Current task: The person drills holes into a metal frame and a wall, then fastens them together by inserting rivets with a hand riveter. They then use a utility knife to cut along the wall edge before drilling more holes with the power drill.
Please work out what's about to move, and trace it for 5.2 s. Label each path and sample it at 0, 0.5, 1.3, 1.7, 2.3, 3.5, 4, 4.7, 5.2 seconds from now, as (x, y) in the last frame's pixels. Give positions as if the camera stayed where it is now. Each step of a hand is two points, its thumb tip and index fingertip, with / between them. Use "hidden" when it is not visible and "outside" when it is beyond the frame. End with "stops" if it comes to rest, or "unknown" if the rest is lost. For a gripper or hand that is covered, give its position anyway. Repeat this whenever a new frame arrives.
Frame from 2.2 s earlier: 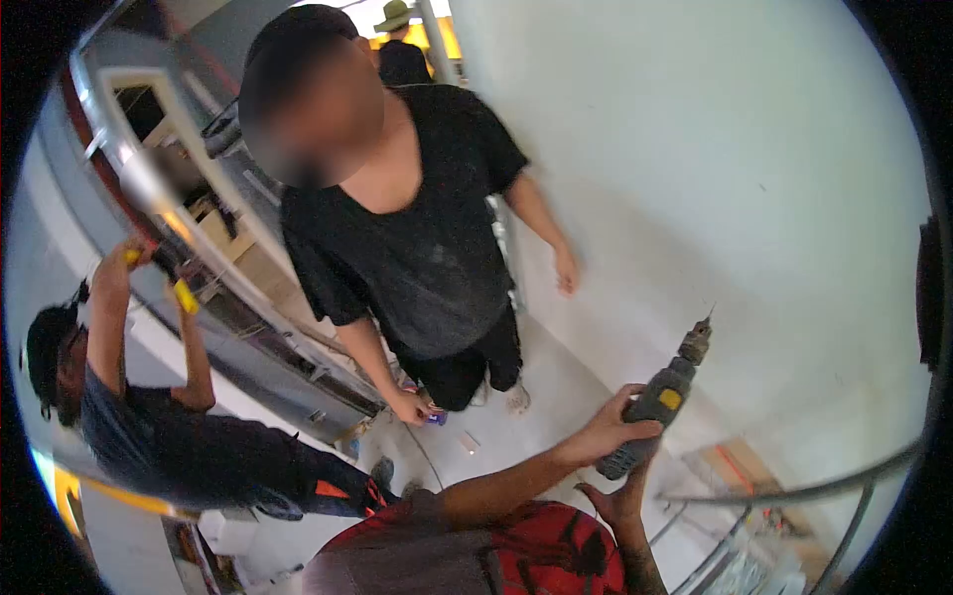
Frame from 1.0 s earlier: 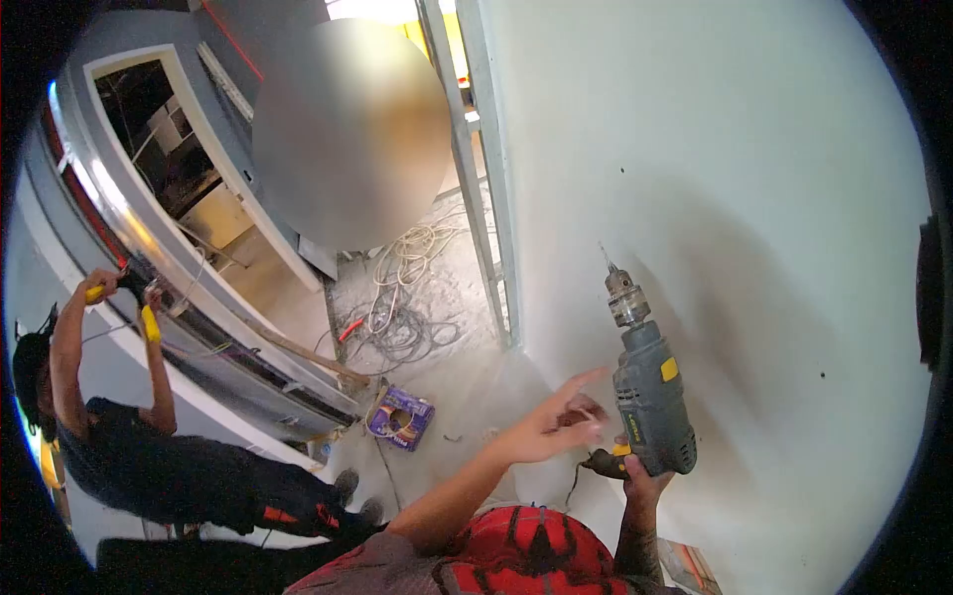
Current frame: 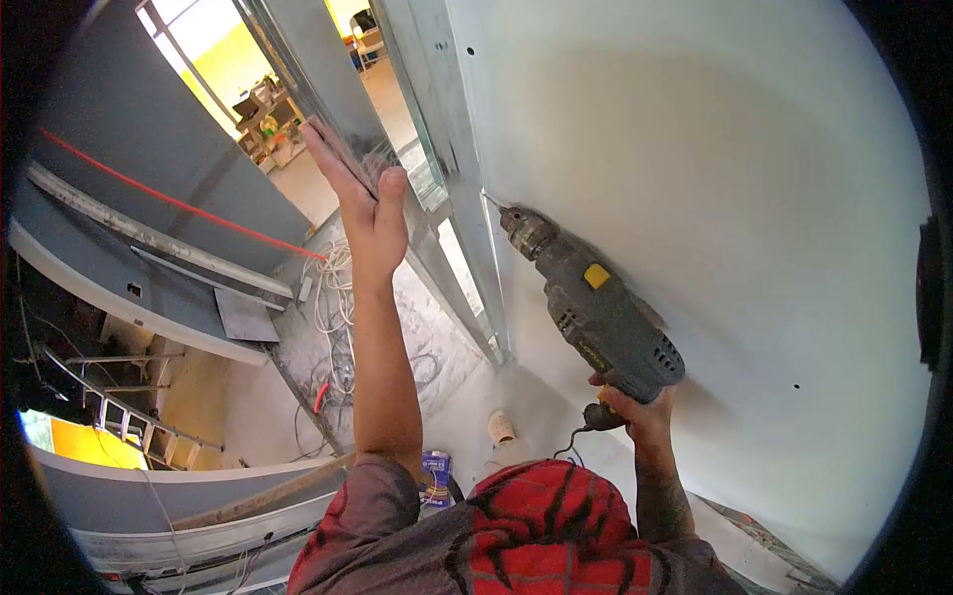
gray corded power drill: (603, 312) (596, 303) (592, 298) (591, 298) (571, 289) hidden hidden hidden hidden
left hand: (405, 163)/(304, 130) (403, 154)/(317, 136) (388, 150)/(340, 135) stops
right hand: (603, 393)/(615, 355) (598, 380)/(610, 343) (599, 371)/(630, 300) (598, 371)/(629, 299) (578, 361)/(611, 287) unknown

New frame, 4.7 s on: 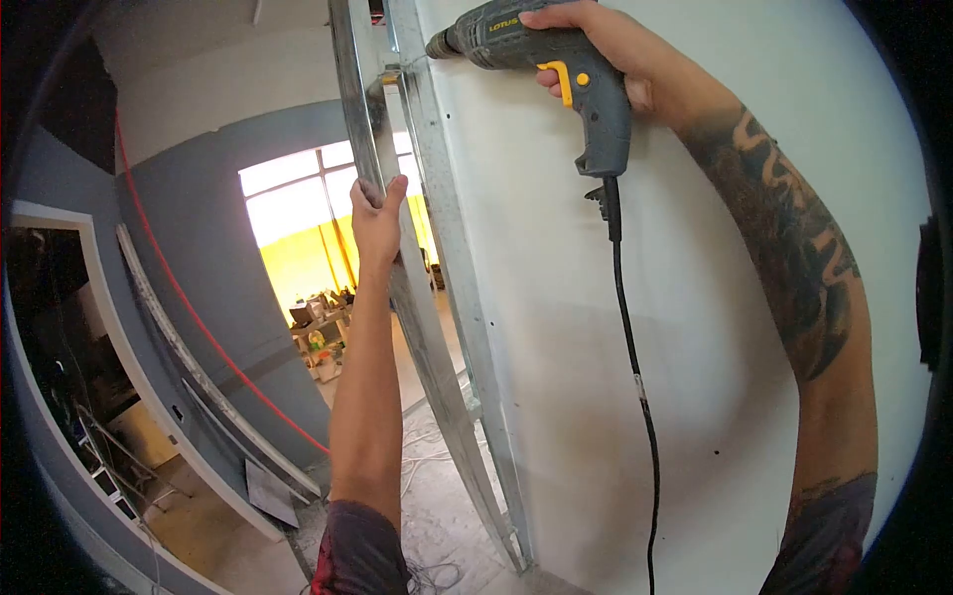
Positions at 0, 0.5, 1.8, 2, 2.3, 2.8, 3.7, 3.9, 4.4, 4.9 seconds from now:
gray corded power drill: (554, 45) (547, 38) hidden hidden (769, 577) hidden hidden hidden hidden hidden

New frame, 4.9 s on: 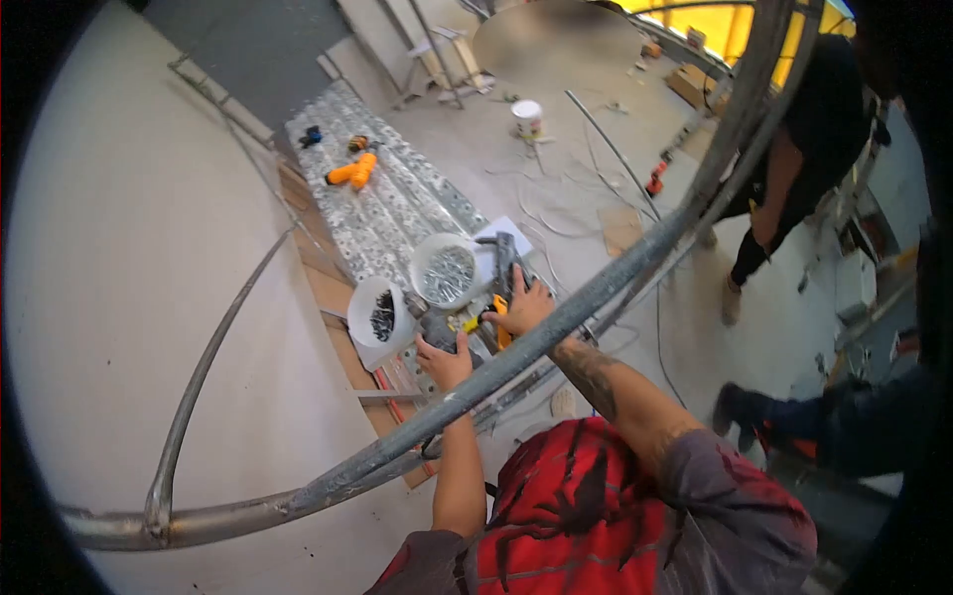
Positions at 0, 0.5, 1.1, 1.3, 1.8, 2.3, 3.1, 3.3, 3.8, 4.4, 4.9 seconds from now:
gray corded power drill: (438, 330) (464, 363) (465, 371) (465, 371) hidden hidden hidden hidden hidden hidden hidden
hand riveter with orange handles: (506, 280) (538, 326) (620, 499) (600, 513) (626, 521) outside outside hidden hidden hidden hidden
left hand: (465, 338)/(416, 340) (468, 358)/(423, 348) (578, 475)/(589, 450) (582, 511)/(596, 487) (622, 535)/(647, 528) outside outside unknown
right hand: (490, 316)/(519, 264) (539, 349)/(557, 296) (619, 546)/(626, 492) (606, 571)/(614, 517) (610, 566)/(651, 535) outside unknown

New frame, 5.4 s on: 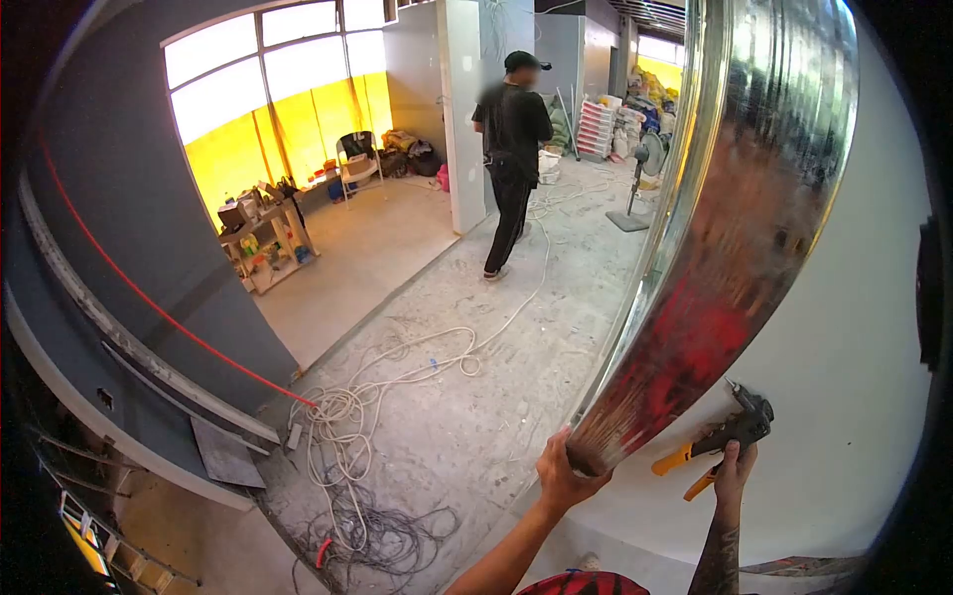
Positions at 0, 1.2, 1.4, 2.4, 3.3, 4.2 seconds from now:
hand riveter with orange handles: (724, 437) (729, 444) (729, 446) (735, 455) stops
right hand: (730, 444)/(731, 425) (738, 451)/(748, 431) stops

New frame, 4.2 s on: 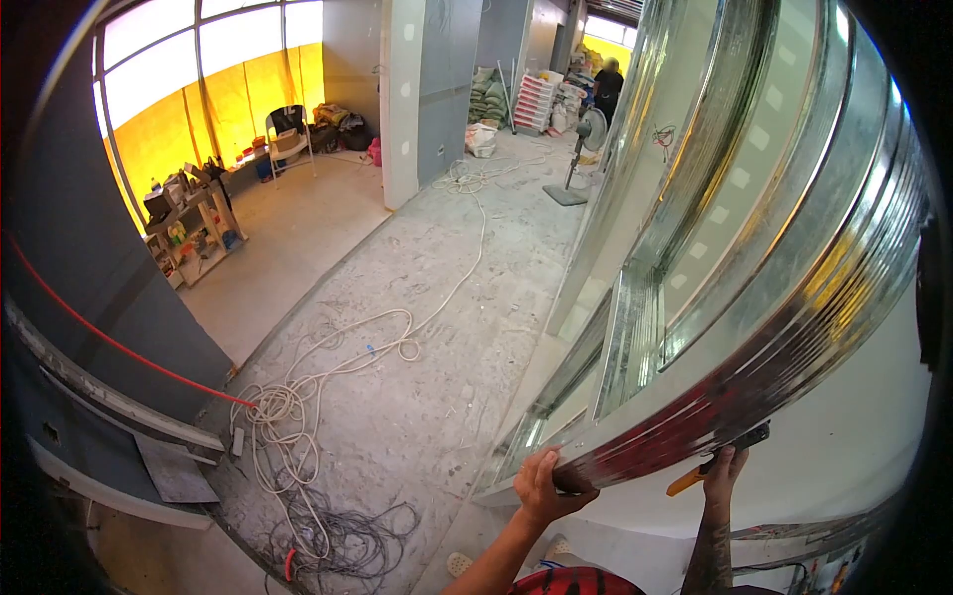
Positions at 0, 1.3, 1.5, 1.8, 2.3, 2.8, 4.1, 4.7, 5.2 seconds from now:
hand riveter with orange handles: (721, 455) (654, 452) (658, 452) (657, 447) (639, 452) (635, 442) (642, 439) stops
left hand: (595, 480)/(553, 451) (575, 470)/(514, 456) (574, 469)/(517, 453) (581, 486)/(529, 474) (642, 508)/(606, 484) (613, 483)/(605, 473) (636, 495)/(613, 478) (641, 497)/(614, 476) (616, 478)/(603, 471)
right hand: (727, 450)/(732, 430) (659, 456)/(645, 441) (662, 455)/(653, 435) (659, 454)/(648, 428) (647, 485)/(633, 460) (628, 469)/(625, 455) (616, 463)/(615, 451) (631, 469)/(623, 454) (657, 473)/(644, 456)

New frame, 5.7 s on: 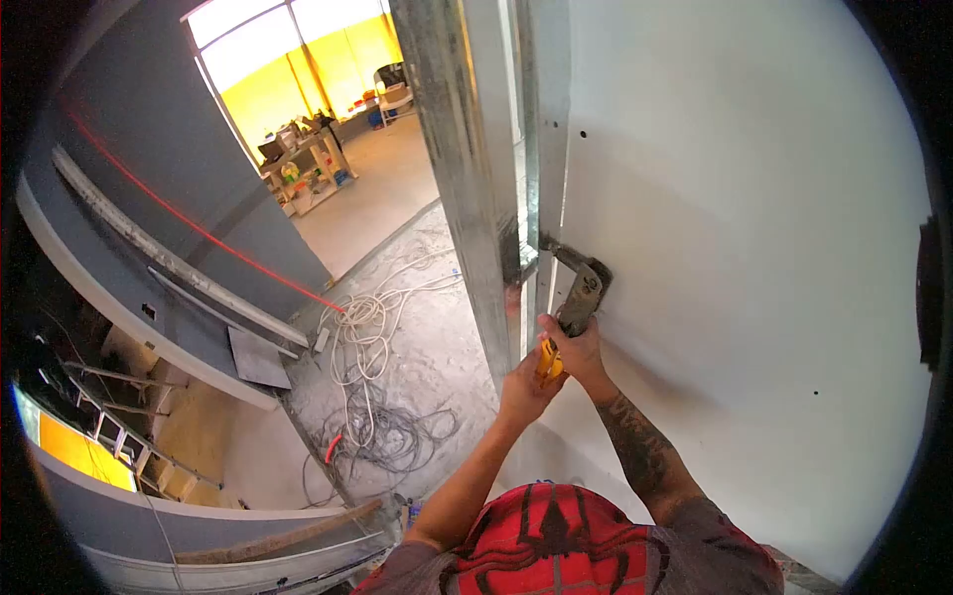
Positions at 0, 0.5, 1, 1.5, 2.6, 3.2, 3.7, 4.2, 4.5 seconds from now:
hand riveter with orange handles: (573, 314) (580, 317) (579, 354) (625, 437) outside hidden hidden hidden hidden
left hand: (566, 376)/(546, 349) (578, 363)/(556, 340) (573, 399)/(563, 379) (638, 471)/(640, 455) outside outside unknown
right hand: (541, 320)/(552, 325) (563, 328)/(559, 329) (553, 362)/(563, 364) (636, 438)/(639, 428) outside unknown

